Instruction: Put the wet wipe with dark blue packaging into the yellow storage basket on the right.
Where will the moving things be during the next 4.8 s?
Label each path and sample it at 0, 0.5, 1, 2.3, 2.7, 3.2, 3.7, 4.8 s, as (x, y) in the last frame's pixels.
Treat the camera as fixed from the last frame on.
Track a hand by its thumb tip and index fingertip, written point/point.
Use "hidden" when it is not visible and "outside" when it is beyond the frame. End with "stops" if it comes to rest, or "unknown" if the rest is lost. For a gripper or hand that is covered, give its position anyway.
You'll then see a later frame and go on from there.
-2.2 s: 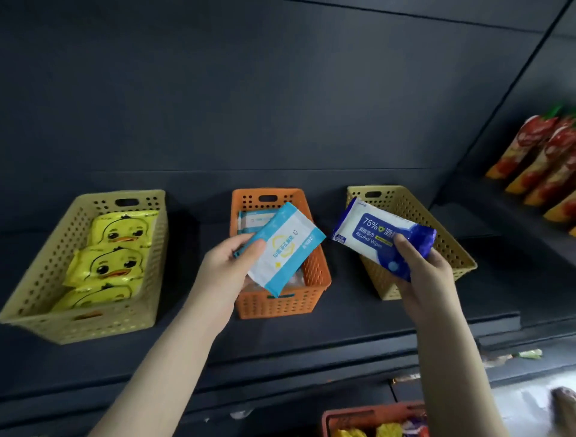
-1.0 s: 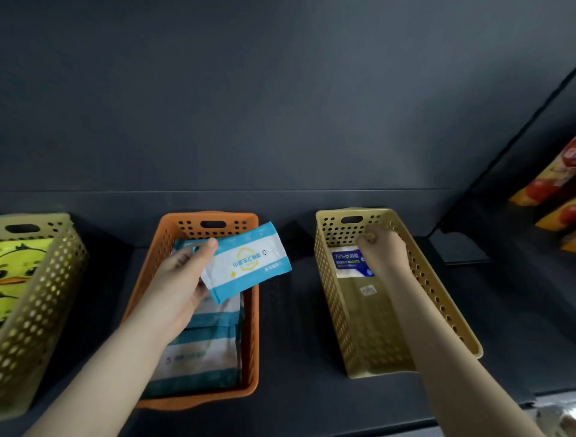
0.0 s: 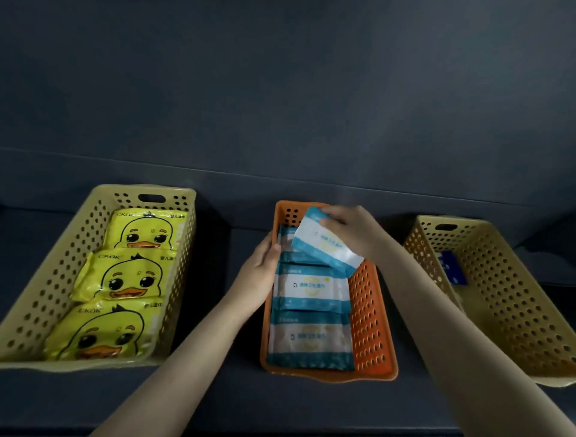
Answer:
teal and white wipes pack: (328, 241) (303, 245) (306, 246) hidden hidden hidden hidden hidden
left hand: (280, 240)/(281, 225) (279, 239)/(278, 228) (277, 260)/(271, 238) outside outside outside outside outside
right hand: (322, 220)/(313, 219) (303, 239)/(297, 225) (326, 253)/(324, 233) outside outside outside outside outside

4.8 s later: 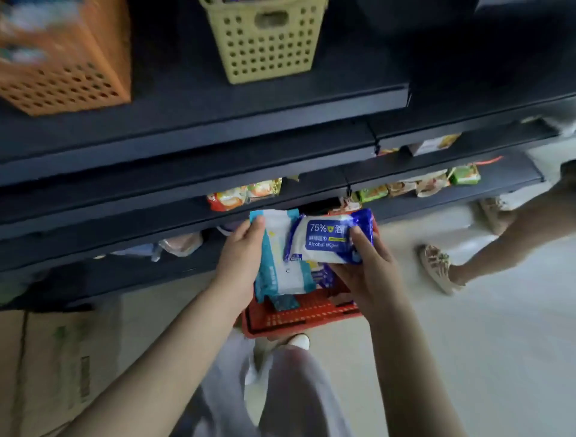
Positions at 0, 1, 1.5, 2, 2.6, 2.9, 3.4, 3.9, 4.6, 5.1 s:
dark blue alcohol wipes pack: (330, 238) outside outside outside (248, 14) (256, 7) stops
teal and white wipes pack: (278, 255) outside outside outside outside outside outside outside outside outside
left hand: (262, 212)/(270, 216) outside outside outside outside outside outside outside outside outside
right hand: (347, 230)/(344, 224) outside outside outside outside/(261, 5) outside outside outside outside (39, 1)/outside

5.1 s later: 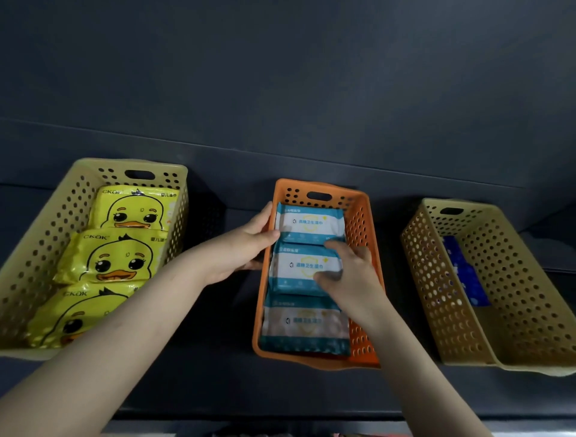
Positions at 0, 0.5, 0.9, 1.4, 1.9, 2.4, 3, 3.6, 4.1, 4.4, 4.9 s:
yellow duck wipes pack: hidden hidden outside outside outside outside outside outside outside outside (372, 297)
left hand: (280, 229)/(276, 199) (281, 231)/(280, 206) outside/(252, 436) outside outside outside outside outside outside outside/(285, 429) (359, 264)/(356, 257)
right hand: (318, 270)/(327, 237) (325, 268)/(331, 238) outside outside outside outside outside outside outside outside outside

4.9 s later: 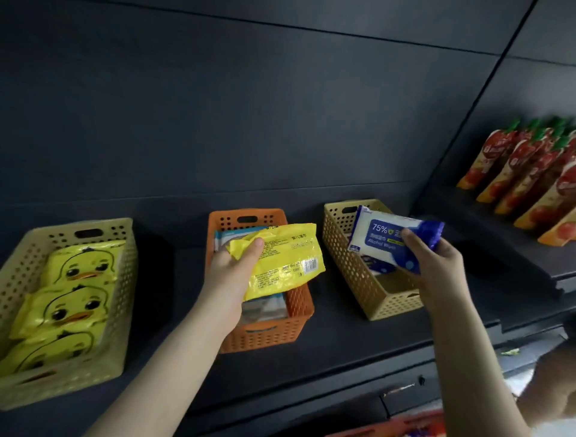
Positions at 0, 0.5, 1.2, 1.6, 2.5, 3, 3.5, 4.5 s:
dark blue alcohol wipes pack: (394, 239) (393, 278) (377, 243) (353, 236) (363, 239) stops
yellow duck wipes pack: (279, 259) (317, 235) (315, 236) (315, 236) (211, 229) (60, 268) (48, 338) (45, 352)
left hand: (262, 237)/(263, 236) (308, 217)/(304, 219) (305, 218)/(304, 219) (304, 218)/(301, 221) (191, 216)/(204, 217) outside outside/(11, 265) outside/(21, 272)
right hand: (404, 230)/(403, 233) (389, 272)/(384, 266) (380, 237)/(381, 233) (354, 230)/(358, 230) (232, 196)/(223, 220) (70, 262)/(105, 240) (43, 342)/(58, 295) (22, 374)/(21, 327)

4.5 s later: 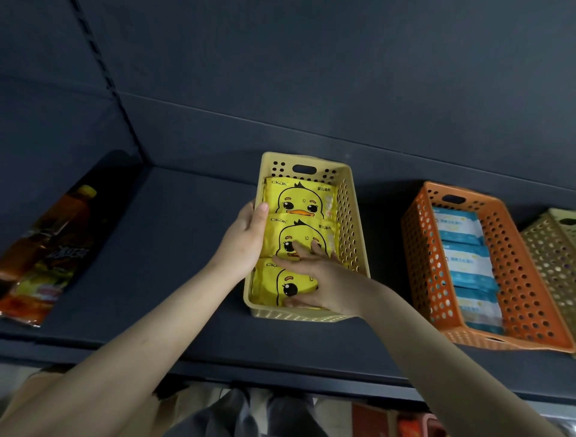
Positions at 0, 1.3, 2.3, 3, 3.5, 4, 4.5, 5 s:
yellow duck wipes pack: (290, 284) hidden hidden hidden hidden hidden (306, 291) (306, 291)
left hand: (265, 199)/(272, 200) outside outside outside outside outside outside outside
right hand: (284, 301)/(271, 254) outside outside outside outside outside outside (535, 430)/(478, 401)

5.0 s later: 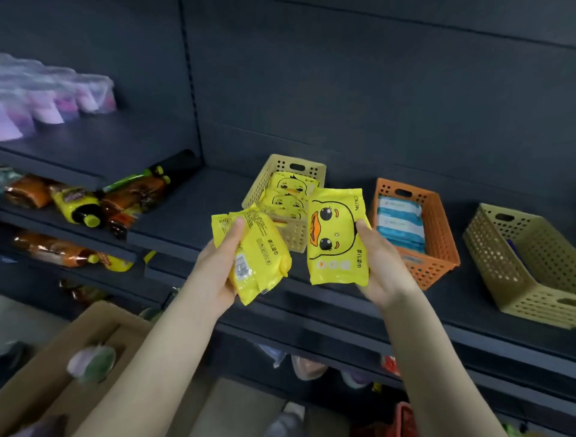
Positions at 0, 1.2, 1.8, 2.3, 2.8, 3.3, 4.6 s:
yellow duck wipes pack: (337, 237) (287, 187) (277, 177) stops
yellow duck wipes pack: (252, 253) (250, 153) (255, 150) (286, 155) (286, 155) (289, 162) (276, 163)
left hand: (244, 220)/(252, 225) (254, 149)/(255, 150) (241, 131)/(255, 142) (279, 127)/(282, 129) (274, 142)/(273, 150) (275, 149)/(275, 149) (327, 171)/(329, 164)
right hand: (356, 221)/(338, 218) (283, 190)/(281, 183) (290, 147)/(285, 153) (290, 156)/(287, 166) (302, 159)/(298, 156) (299, 169)/(302, 160) (403, 208)/(406, 200)

